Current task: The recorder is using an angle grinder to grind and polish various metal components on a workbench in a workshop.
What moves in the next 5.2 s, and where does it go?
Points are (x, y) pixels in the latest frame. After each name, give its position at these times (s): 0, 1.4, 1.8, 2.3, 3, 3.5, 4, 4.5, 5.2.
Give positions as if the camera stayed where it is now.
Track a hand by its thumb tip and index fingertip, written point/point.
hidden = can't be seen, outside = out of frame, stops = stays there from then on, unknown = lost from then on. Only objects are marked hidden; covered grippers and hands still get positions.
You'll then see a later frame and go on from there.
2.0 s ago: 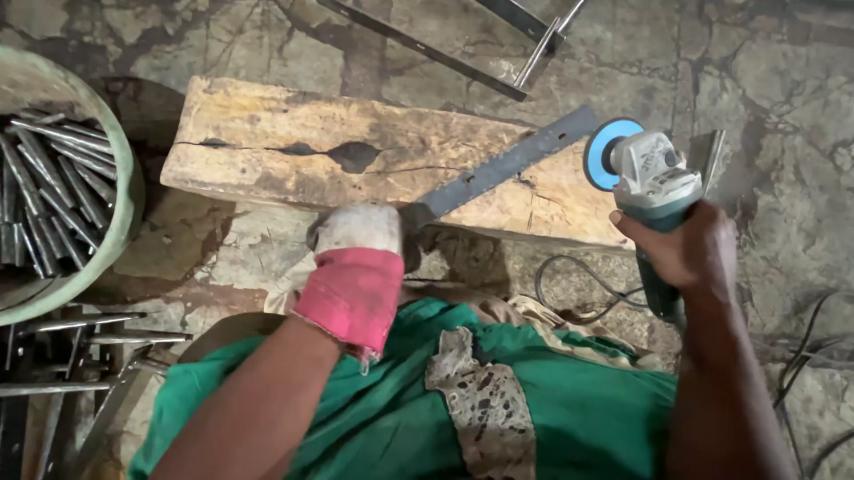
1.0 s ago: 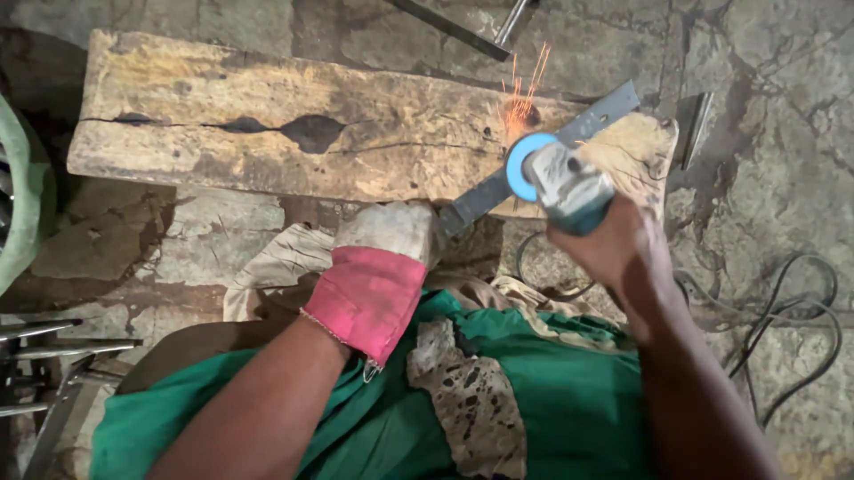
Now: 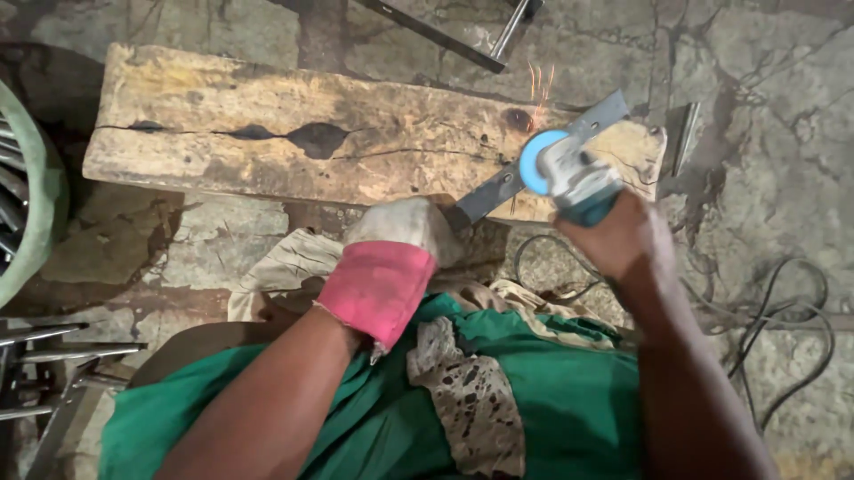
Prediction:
angle grinder with blue disc: (584, 191) (584, 142) (580, 151) (578, 158) (674, 196) (663, 159) (664, 148) (667, 155) (659, 140)
flat steel bracket with two pins: (519, 175) (484, 167) (489, 166) (498, 173) (509, 176) (522, 177) stops
left hand: (433, 231)/(426, 234) (386, 231)/(390, 231) (395, 245)/(402, 229) (407, 235)/(413, 226) (421, 253)/(418, 247) (429, 253)/(422, 251) (427, 245)/(421, 246) (432, 253)/(429, 252) (435, 255)/(436, 253)
right hand: (558, 219)/(590, 204) (547, 179)/(582, 164) (548, 183)/(581, 175) (550, 200)/(587, 182) (637, 223)/(673, 222) (628, 179)/(657, 179) (632, 167)/(655, 169) (636, 172)/(654, 168) (626, 160)/(651, 158)

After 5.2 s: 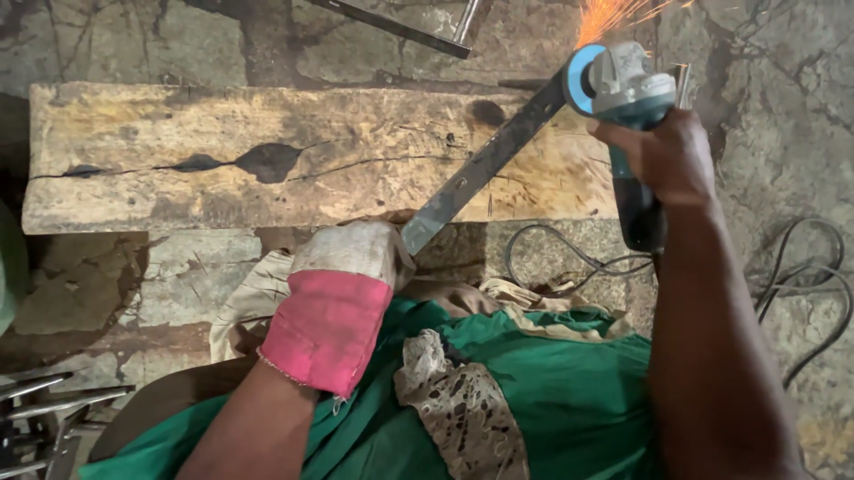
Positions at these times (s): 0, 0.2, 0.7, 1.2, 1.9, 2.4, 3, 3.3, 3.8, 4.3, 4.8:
angle grinder with blue disc: (631, 109) (622, 131) (617, 116) (587, 145) (623, 130) (617, 103) (549, 152) (585, 144) (563, 168) (566, 161) (619, 122)
left hand: (401, 264)/(403, 261) (402, 260)/(396, 256) (397, 253)/(394, 251) (402, 255)/(389, 253) (402, 252)/(393, 248) (410, 256)/(397, 250) (402, 251)/(394, 247) (399, 243)/(393, 243) (397, 241)/(395, 239) (402, 238)/(397, 234) (410, 246)/(403, 241)
right hand: (597, 136)/(626, 129) (592, 156)/(632, 146) (584, 146)/(622, 135) (564, 180)/(620, 161) (595, 152)/(634, 146) (579, 142)/(615, 126) (532, 191)/(581, 169) (558, 181)/(599, 167) (546, 198)/(599, 171) (547, 187)/(588, 162) (586, 157)/(618, 154)

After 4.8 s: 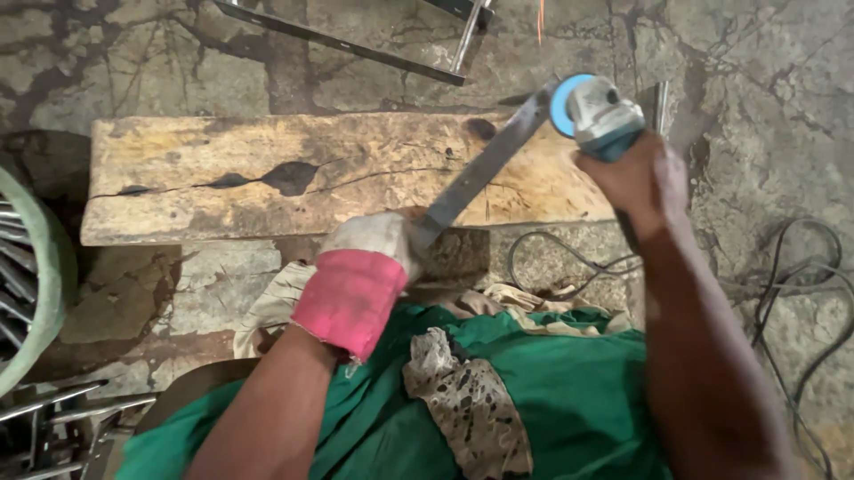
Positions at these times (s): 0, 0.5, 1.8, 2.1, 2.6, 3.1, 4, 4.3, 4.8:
angle grinder with blue disc: (608, 129) (628, 129) (492, 183) (522, 186) (532, 178) (543, 169) (456, 245) (446, 255) (423, 251)
flat steel bracket with two pins: (483, 168) (483, 163) (498, 137) (492, 147) (486, 146) stops
left hand: (414, 249)/(408, 245) (363, 234)/(348, 248) (373, 260)/(374, 248) (375, 255)/(373, 251) (365, 279)/(366, 276) (363, 280)/(366, 272) (360, 309)/(358, 312) (359, 310)/(359, 309) (351, 326)/(350, 320)
right hand: (579, 162)/(611, 159) (587, 162)/(635, 146) (478, 225)/(522, 196) (509, 219)/(543, 194) (510, 212)/(547, 184) (521, 205)/(568, 184) (452, 292)/(480, 223) (444, 295)/(478, 230) (425, 293)/(454, 223)

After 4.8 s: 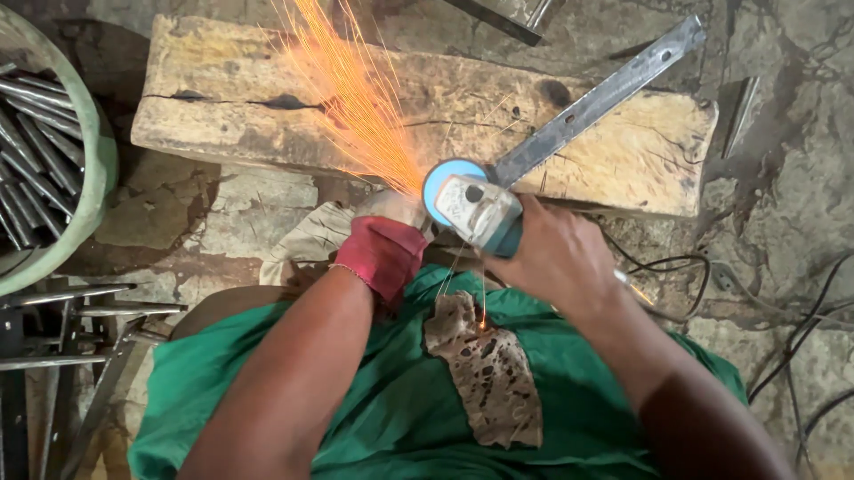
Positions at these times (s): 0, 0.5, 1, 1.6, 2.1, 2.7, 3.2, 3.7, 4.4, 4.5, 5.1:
angle grinder with blue disc: (488, 219) (518, 211) (530, 185) (549, 177) (546, 207) (634, 149) (690, 132) (815, 147) (811, 140) (802, 140) (792, 141)
flat steel bracket with two pins: (570, 121) (576, 122) (573, 121) (574, 122) (577, 126) (561, 134) (560, 138) (566, 123) (591, 165) (586, 169) (486, 169)
left hand: (398, 281)/(396, 275) (402, 272)/(404, 266) (419, 244)/(420, 235) (419, 232)/(429, 205) (423, 228)/(429, 203) (414, 238)/(416, 241) (409, 252)/(408, 252) (430, 160)/(431, 150) (577, 244)/(559, 228) (563, 263)/(553, 248) (449, 180)/(433, 187)
right hand: (484, 259)/(524, 197) (511, 249)/(561, 210) (515, 225)/(568, 194) (532, 218)/(580, 183) (543, 237)/(588, 211) (611, 178)/(655, 177) (644, 169)/(683, 171) (757, 154)/(789, 145) (766, 153)/(798, 158) (760, 154)/(791, 162) (747, 151)/(786, 152)

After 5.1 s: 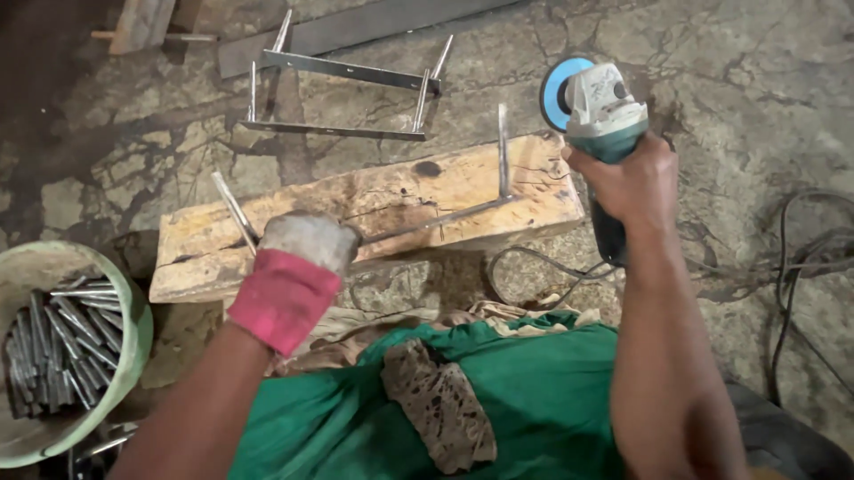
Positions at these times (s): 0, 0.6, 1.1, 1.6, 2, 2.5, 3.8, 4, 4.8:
angle grinder with blue disc: (606, 135) (586, 153) (574, 162) (546, 174) (545, 171) (536, 171) (453, 197) (513, 177) (522, 177)
flat steel bracket with two pins: (390, 232) (381, 213) (400, 223) (401, 217) stops
left hand: (336, 246)/(332, 255) (369, 221)/(319, 162) (365, 235)/(356, 208) (361, 222)/(360, 190) (361, 211)/(364, 182) (361, 216)/(356, 183) (362, 212)/(354, 185) (352, 210)/(354, 183) (357, 216)/(362, 188)
right hand: (571, 154)/(616, 143) (557, 182)/(598, 168) (547, 193)/(594, 185) (520, 207)/(556, 194) (523, 207)/(558, 197) (519, 206)/(561, 194) (453, 231)/(492, 212) (494, 214)/(533, 202) (504, 213)/(538, 200)

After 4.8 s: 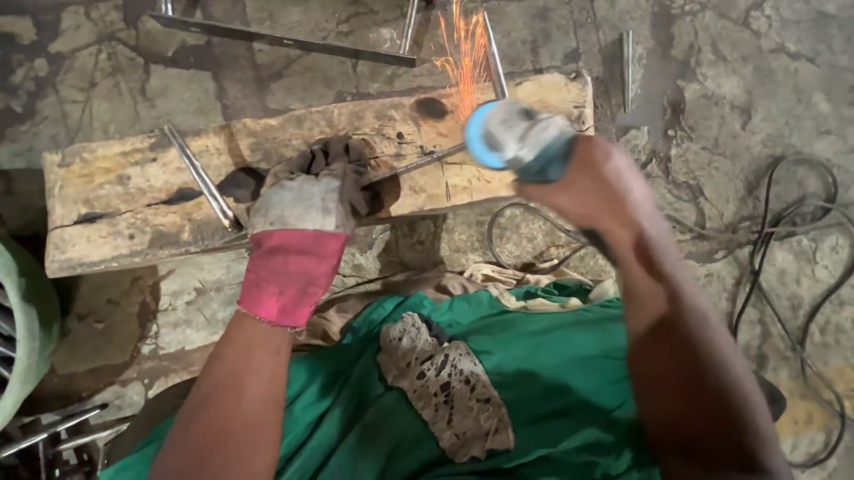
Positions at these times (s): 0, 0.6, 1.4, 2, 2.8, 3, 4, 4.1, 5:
angle grinder with blue disc: (539, 145) (626, 115) (586, 126) (563, 144) (556, 137) (553, 140) (443, 218) (447, 217) (514, 149)
flat steel bracket with two pins: (379, 179) (332, 175) (384, 181) (409, 181) (419, 164) (419, 169) (477, 130) (479, 132) (473, 138)
left hand: (336, 189)/(337, 151) (250, 151)/(286, 137) (188, 185)/(182, 213) (229, 241)/(240, 246) (261, 183)/(264, 193) (278, 175)/(277, 181) (333, 159)/(327, 147) (325, 148)/(326, 143) (336, 158)/(327, 144)
right hand: (520, 188)/(551, 171) (594, 150)/(636, 139) (555, 167)/(605, 145) (534, 186)/(586, 162) (523, 177)/(560, 141) (524, 183)/(568, 145) (438, 265)/(473, 215) (443, 263)/(480, 214) (493, 195)/(527, 169)

